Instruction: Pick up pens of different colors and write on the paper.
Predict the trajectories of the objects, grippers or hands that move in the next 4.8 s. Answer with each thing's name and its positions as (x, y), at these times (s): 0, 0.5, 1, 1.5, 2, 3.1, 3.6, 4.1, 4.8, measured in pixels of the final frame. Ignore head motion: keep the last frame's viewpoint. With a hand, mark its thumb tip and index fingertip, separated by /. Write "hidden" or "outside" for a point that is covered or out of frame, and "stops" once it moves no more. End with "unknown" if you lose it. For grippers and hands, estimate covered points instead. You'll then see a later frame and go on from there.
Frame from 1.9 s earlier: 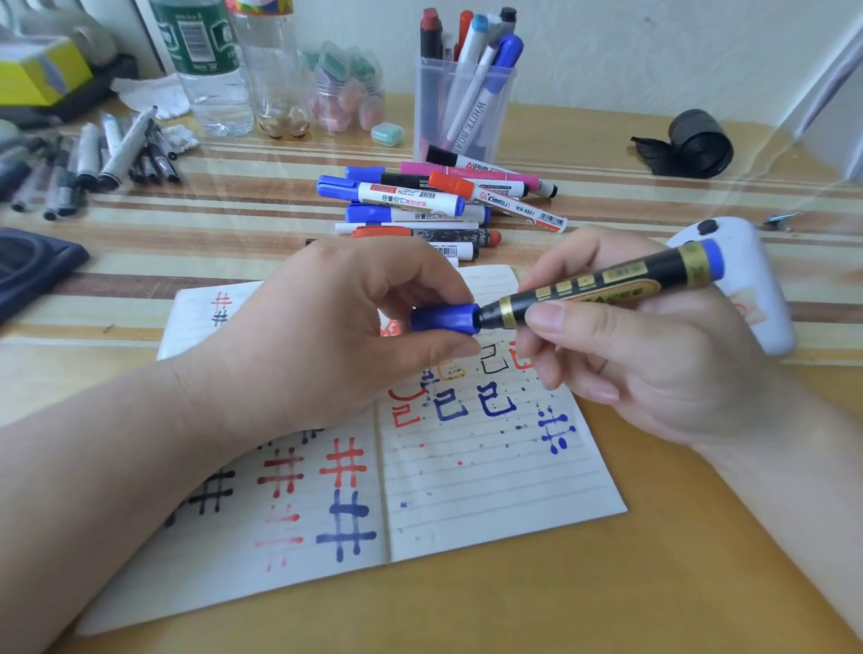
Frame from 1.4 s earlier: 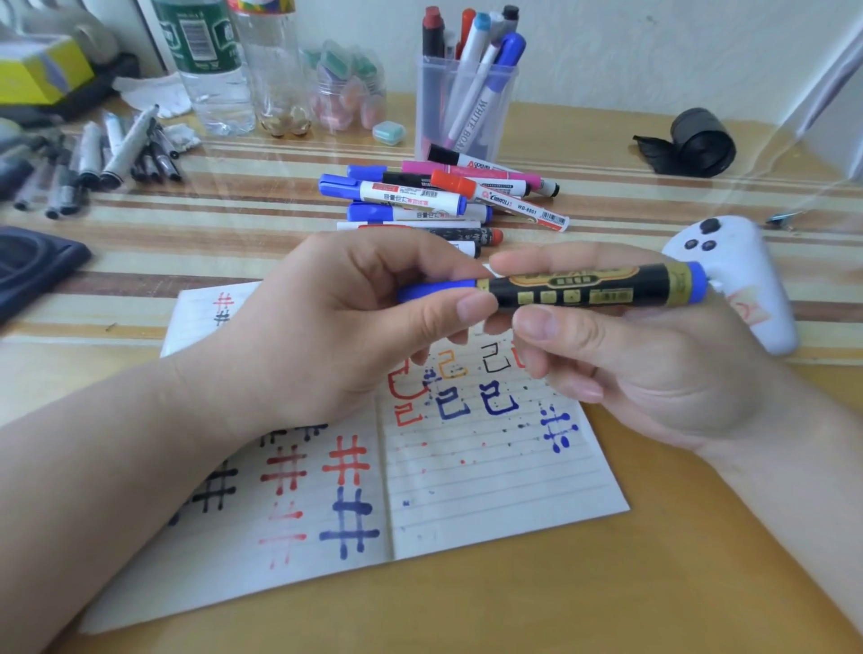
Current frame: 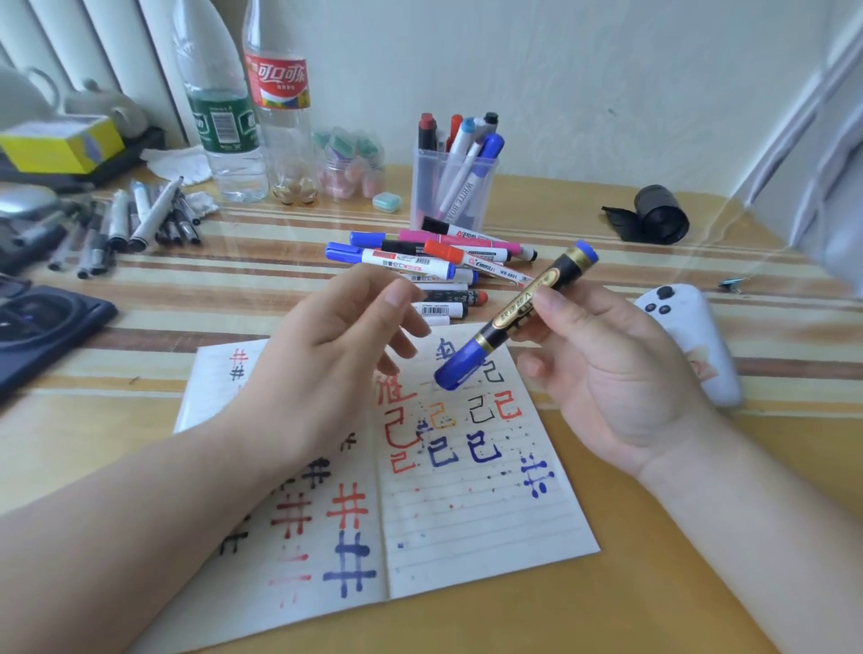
black and gold marker with blue end: (523, 309) (491, 264) outside (437, 117) stops
white marker with black end: (429, 310) (429, 310) (429, 310) (429, 310) (404, 308) (511, 318) (612, 272) (626, 349) (602, 361)
black marker cap: hidden hidden hidden hidden (339, 301) hidden hidden (411, 367) (423, 383)
left hand: (404, 285)/(422, 309) (396, 286)/(401, 332) (395, 299)/(403, 305) (390, 297)/(398, 308) (289, 271)/(297, 273) (459, 348)/(466, 370) (466, 348)/(486, 327) (406, 384)/(453, 360) (429, 396)/(470, 369)
right hand: (534, 307)/(531, 303) (492, 257)/(518, 167) outside (463, 119)/(453, 115) (435, 311)/(421, 293) (462, 332)/(452, 342) (582, 270)/(581, 291) (559, 392)/(561, 399) (531, 409)/(537, 410)

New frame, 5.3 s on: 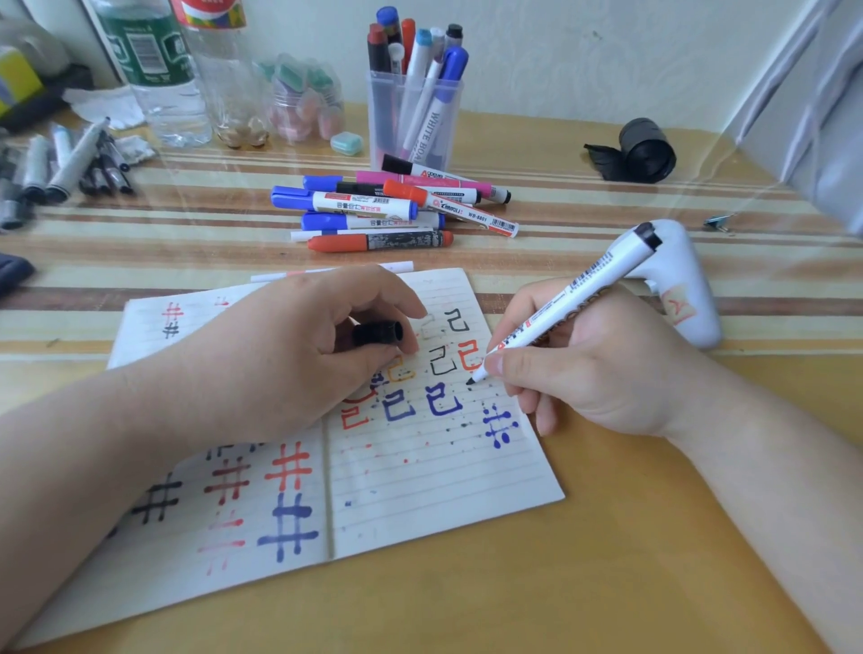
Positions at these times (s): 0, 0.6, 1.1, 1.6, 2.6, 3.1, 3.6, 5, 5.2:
white marker with black end: (566, 301) (577, 294) (579, 294) (575, 305) (572, 311) (614, 290) (659, 268) (496, 285) (455, 301)
black marker cap: (376, 333) (377, 333) (377, 334) (378, 334) (376, 334) (376, 334) (380, 331) (361, 285) (342, 272)
left hand: (395, 347)/(427, 318) (391, 349)/(424, 323) (393, 348)/(426, 328) (391, 348)/(424, 327) (393, 349)/(423, 331) (393, 348)/(425, 330) (401, 349)/(427, 311) (410, 285)/(408, 307) (387, 257)/(392, 287)
right hand: (487, 356)/(506, 359) (504, 355)/(526, 360) (504, 356)/(524, 359) (495, 368)/(509, 369) (485, 367)/(499, 358) unknown

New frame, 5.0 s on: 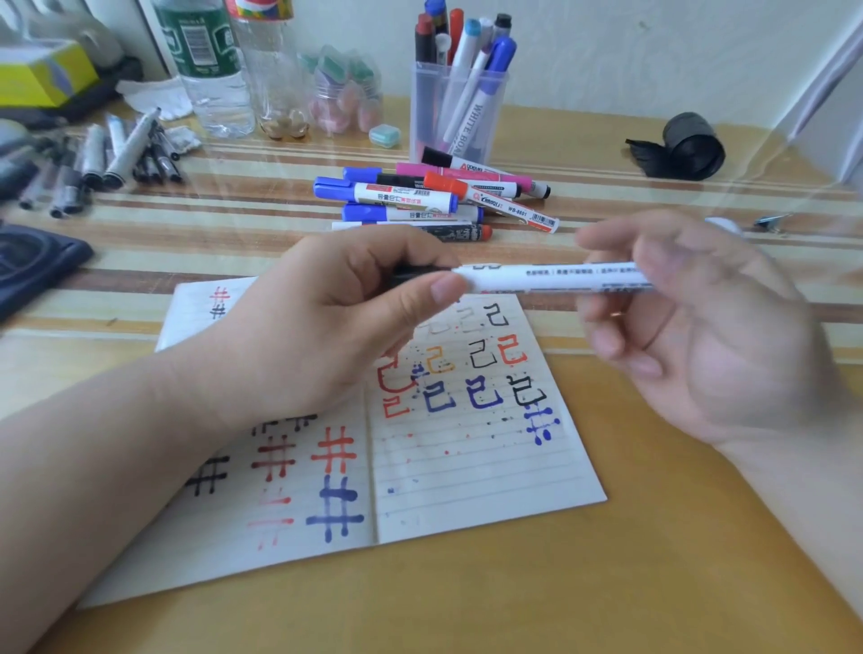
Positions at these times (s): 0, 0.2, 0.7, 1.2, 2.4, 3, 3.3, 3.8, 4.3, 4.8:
white marker with black end: (553, 278) (506, 294) (537, 276) (521, 234) hidden (440, 28) stops
white and gold marker with blue end: (396, 197) (396, 197) (396, 197) (396, 197) (396, 197) (394, 195) (409, 180) (480, 215) (479, 235) (497, 234)
black marker cap: (411, 275) (392, 261) (416, 279) (420, 320) hidden hidden hidden hidden hidden hidden
blue marker cap: (334, 190) (334, 190) (334, 190) (334, 190) (334, 190) (334, 188) (343, 174) (383, 269) hidden hidden
left hand: (462, 276)/(456, 298) (439, 247)/(439, 279) (465, 276)/(456, 285) (423, 212)/(431, 239) (406, 238)/(397, 263) (381, 226)/(381, 238) (374, 217)/(375, 231) (447, 233)/(442, 202) (458, 263)/(447, 286) (470, 263)/(478, 284)
right hand: (642, 259)/(569, 248) (553, 294)/(561, 303) (575, 271)/(578, 261) (599, 203)/(570, 161) outside (429, 200)/(425, 182) (442, 180)/(450, 181) (515, 199)/(522, 192) (475, 204)/(494, 215) (481, 216)/(497, 234)

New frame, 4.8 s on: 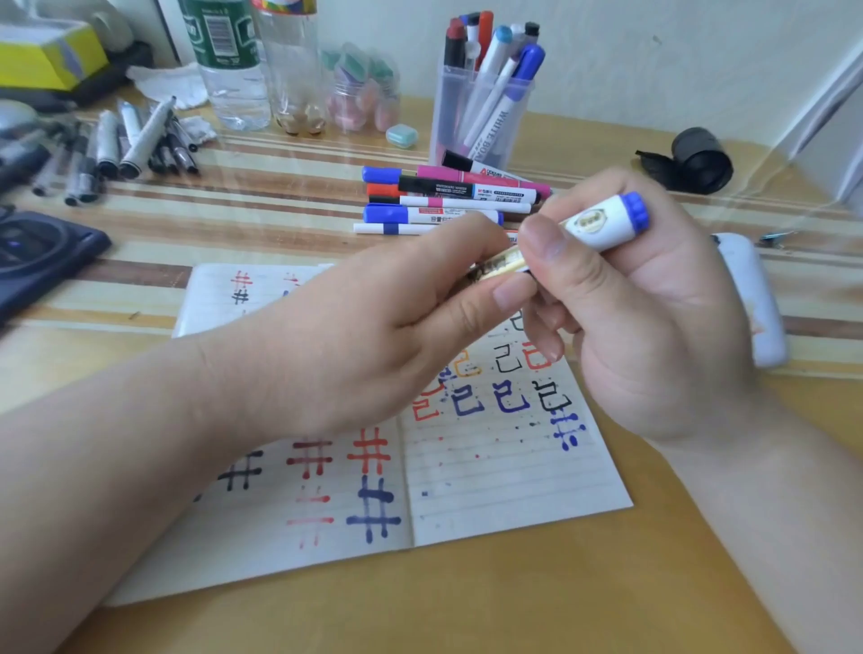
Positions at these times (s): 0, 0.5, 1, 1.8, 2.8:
white and gold marker with blue end: (542, 245) (571, 249) (619, 255) (514, 359) (506, 366)
left hand: (518, 273)/(517, 292) (477, 272)/(488, 299) (408, 334)/(462, 286) (455, 313)/(468, 262) (458, 323)/(461, 304)

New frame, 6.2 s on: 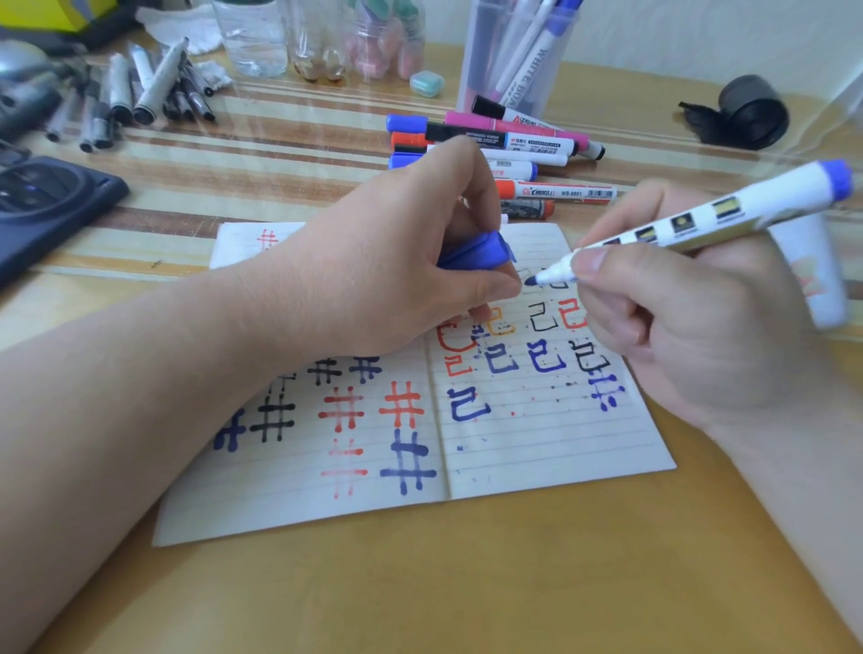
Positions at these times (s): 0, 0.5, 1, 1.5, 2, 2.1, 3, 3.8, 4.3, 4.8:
white and gold marker with blue end: (690, 227) (700, 225) (627, 248) (557, 271) (553, 279) (548, 276) (616, 136) outside outside outside
red marker with dark barrel: (519, 209) (519, 209) (519, 209) (519, 209) (519, 209) (519, 209) (519, 209) (519, 209) (519, 209) (497, 203)
blue marker cap: (476, 253) (485, 262) (483, 261) (469, 266) (476, 266) (471, 263) (558, 264) outside hidden hidden
left hand: (513, 286)/(480, 229) (529, 294)/(489, 249) (516, 281)/(483, 261) (513, 200)/(466, 278) (503, 164)/(455, 260) (502, 162)/(457, 255) (482, 191)/(460, 224) (494, 210)/(462, 239) (496, 202)/(468, 234) (436, 201)/(455, 199)
right hand: (581, 263)/(599, 262) (595, 251)/(592, 245) unknown

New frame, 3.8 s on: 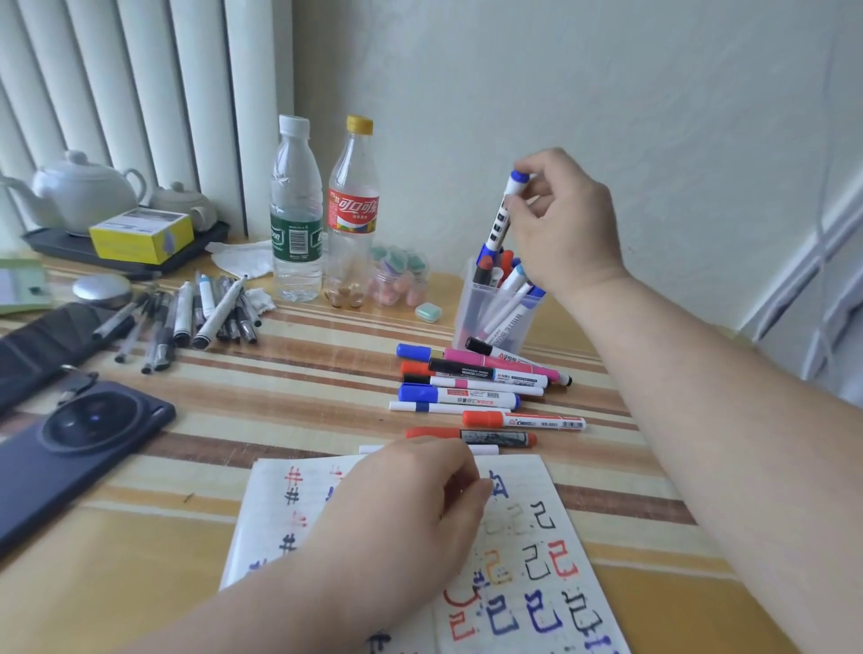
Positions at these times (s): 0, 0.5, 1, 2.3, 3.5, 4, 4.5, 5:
white and gold marker with blue end: (503, 218) (480, 259) (480, 259) (480, 259) (480, 259) hidden hidden hidden
red marker with dark barrel: (479, 437) (479, 437) (489, 438) (528, 443) (624, 570) (594, 582) (584, 579) (591, 570)
left hand: (492, 476)/(465, 499) (494, 470)/(470, 494) (444, 460)/(460, 462) (510, 474)/(515, 482) (455, 534)/(519, 497) (474, 540)/(531, 534) (478, 546)/(535, 560) (473, 545)/(528, 555)
right hand: (517, 195)/(514, 179) (553, 267)/(528, 256) (524, 445)/(501, 439) (529, 439)/(534, 445) (575, 648)/(557, 612) (535, 638)/(539, 628) (525, 625)/(537, 624) (536, 613)/(549, 621)

